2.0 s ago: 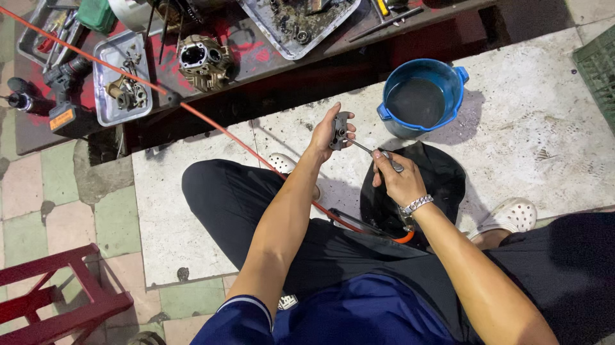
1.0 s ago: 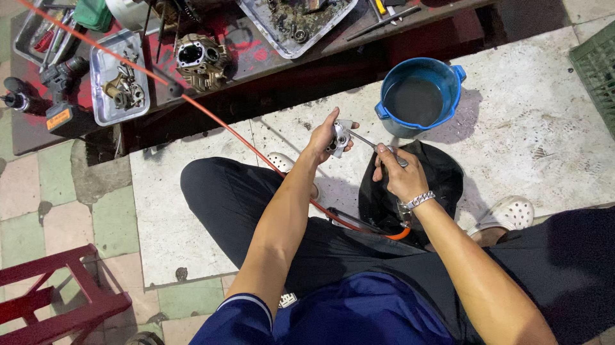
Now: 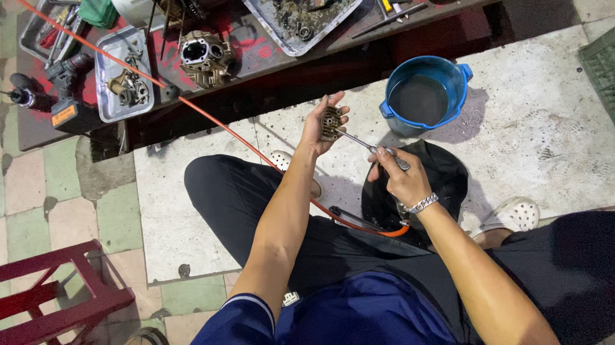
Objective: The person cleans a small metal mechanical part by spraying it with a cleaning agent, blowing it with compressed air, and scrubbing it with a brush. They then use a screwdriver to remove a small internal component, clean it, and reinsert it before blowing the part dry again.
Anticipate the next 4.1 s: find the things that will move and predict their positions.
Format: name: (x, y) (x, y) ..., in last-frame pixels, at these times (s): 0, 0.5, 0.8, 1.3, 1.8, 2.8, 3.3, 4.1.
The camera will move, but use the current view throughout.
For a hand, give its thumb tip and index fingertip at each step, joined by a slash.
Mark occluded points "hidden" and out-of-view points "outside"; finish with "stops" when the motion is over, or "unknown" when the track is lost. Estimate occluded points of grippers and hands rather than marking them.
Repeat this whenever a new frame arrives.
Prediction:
left hand: (323, 98)/(341, 96) (324, 95)/(348, 100) (328, 97)/(352, 105) (334, 101)/(357, 111) (330, 100)/(353, 107) (325, 100)/(347, 107) (319, 97)/(341, 102) (320, 97)/(342, 102)
right hand: (379, 149)/(370, 164) (374, 151)/(375, 170) (379, 149)/(375, 168) (373, 152)/(372, 171) (380, 147)/(377, 163) (376, 144)/(372, 164) (367, 154)/(366, 174) (367, 154)/(368, 174)

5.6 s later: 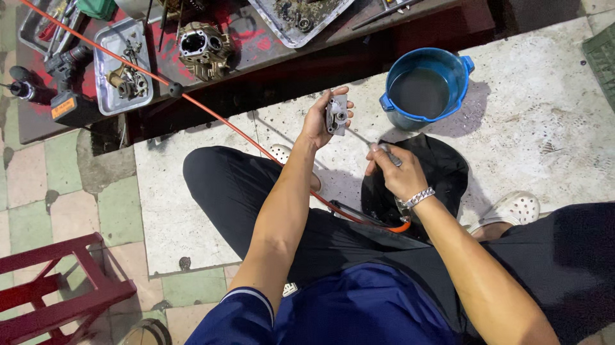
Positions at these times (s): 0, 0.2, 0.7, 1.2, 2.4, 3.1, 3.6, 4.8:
small finned metal engine cover: (336, 114) (337, 113) (342, 114) (350, 125) (351, 125) (366, 114) (360, 128) (387, 145)
air blow gun with orange hose: (391, 157) (394, 164) (400, 207) (397, 214) stops
red aerosol spray can: hidden hidden hidden outside (484, 180) (413, 170) (443, 172) (469, 133)
left hand: (327, 90)/(347, 89) (325, 90)/(346, 87) (329, 90)/(350, 84) (333, 106)/(352, 97) (341, 97)/(365, 102) (349, 99)/(366, 91) (349, 115)/(354, 119) (376, 144)/(379, 136)
right hand: (371, 146)/(368, 161) (393, 140)/(382, 142) (405, 198)/(404, 203) (386, 23)/(400, 3) (472, 175)/(518, 136) (388, 184)/(406, 138) (414, 180)/(436, 131) (440, 166)/(462, 120)

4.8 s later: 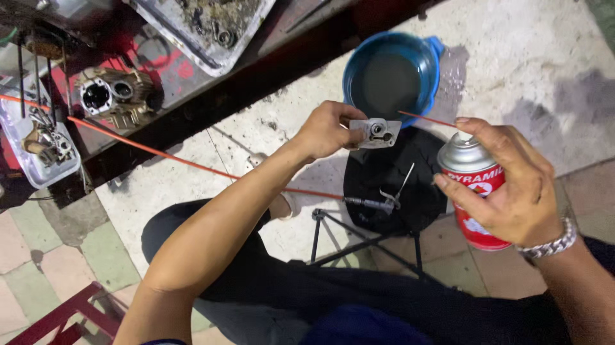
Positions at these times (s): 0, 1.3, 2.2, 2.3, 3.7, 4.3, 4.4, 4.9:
small finned metal engine cover: (375, 133) (394, 167) (396, 169) stops
red aerosol spray can: (476, 192) (524, 251) (520, 252) (519, 252) (511, 254) (510, 254) (510, 254) (505, 254)
left hand: (362, 136)/(364, 122) (386, 170)/(383, 158) (387, 173)/(386, 160) stops
right hand: (441, 178)/(463, 122) (454, 229)/(477, 188) (452, 229)/(473, 189) (451, 230)/(471, 189) (447, 231)/(466, 189) (446, 230)/(467, 189) (447, 229)/(468, 189) (445, 234)/(461, 194)

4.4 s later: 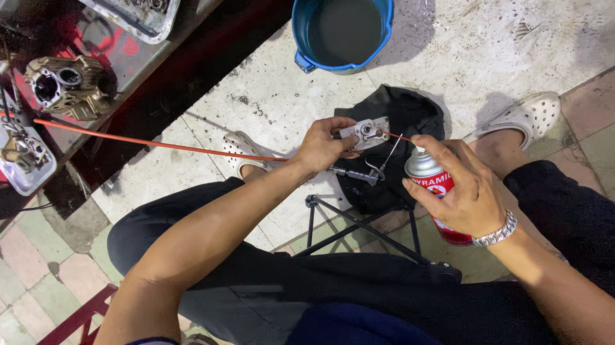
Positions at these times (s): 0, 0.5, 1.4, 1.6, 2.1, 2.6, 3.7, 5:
small finned metal engine cover: (367, 133) (368, 133) (369, 135) (368, 135) (395, 143) (357, 141) (362, 135) (350, 136)
air blow gun with orange hose: (374, 174) (374, 174) (374, 174) (374, 174) (374, 174) (378, 176) (432, 212) (411, 232)
red aerosol spray can: (439, 196) (434, 197) (436, 196) (459, 149) (480, 118) stops
left hand: (357, 138)/(358, 126) (358, 138)/(356, 125) (358, 141)/(359, 126) (359, 142)/(358, 128) (374, 154)/(380, 148) (351, 145)/(346, 142) (359, 143)/(364, 135) (345, 150)/(348, 134)
right hand: (408, 184)/(419, 137) (406, 189)/(413, 145) (409, 185)/(423, 138) (437, 148)/(477, 107) (464, 123)/(500, 104) (383, 165)/(381, 172) (462, 158)/(433, 156) (427, 155)/(404, 173)

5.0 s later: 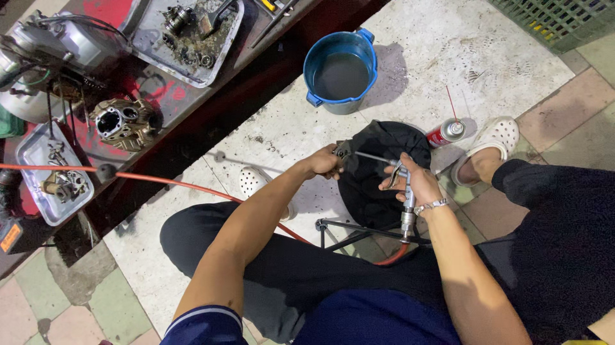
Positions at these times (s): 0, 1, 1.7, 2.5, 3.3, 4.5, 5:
small finned metal engine cover: (344, 156) (336, 141) (330, 131) (325, 131) (322, 126) (309, 121) (309, 127)
air blow gun with orange hose: (405, 181) (394, 168) (374, 177) (380, 171) (371, 177) (372, 172) (313, 157)
left hand: (341, 166)/(342, 156) (331, 118)/(354, 131) (324, 112)/(344, 117) (320, 107)/(337, 120) (311, 101)/(335, 114) (296, 95)/(318, 105) (305, 105)/(316, 117)
right hand: (405, 153)/(391, 172) (406, 155)/(386, 166) (368, 164)/(358, 180) (371, 158)/(364, 176) (360, 163)/(354, 182) (392, 150)/(372, 149) (290, 159)/(281, 164)

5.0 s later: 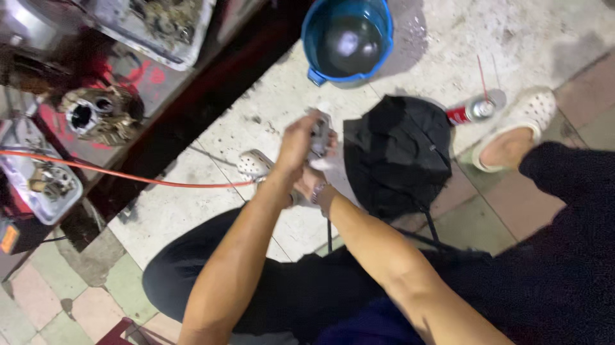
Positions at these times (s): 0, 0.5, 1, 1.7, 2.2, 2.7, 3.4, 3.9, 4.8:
small finned metal engine cover: (319, 136) (351, 148) (441, 114) (434, 90) (438, 87) (420, 95) (398, 102) (406, 95) (405, 116)
air blow gun with orange hose: (324, 174) (263, 154) stops
dark piece of sandpaper: hidden hidden hidden hidden (354, 46) (355, 100) (346, 139) (343, 134) (359, 123)
left hand: (315, 111)/(328, 122) (351, 124)/(359, 134) (288, 4)/outside (341, 87)/(340, 81) (344, 48)/(343, 42) (344, 90)/(349, 89) (363, 135)/(351, 111) (326, 132)/(343, 123) (370, 124)/(359, 114)
right hand: (295, 154)/(284, 157) (369, 145)/(357, 150) (455, 110)/(433, 104) (442, 89)/(432, 87) (452, 87)/(433, 81) (441, 91)/(413, 84) (406, 110)/(395, 92) (416, 103)/(410, 81) (420, 99)/(398, 92)

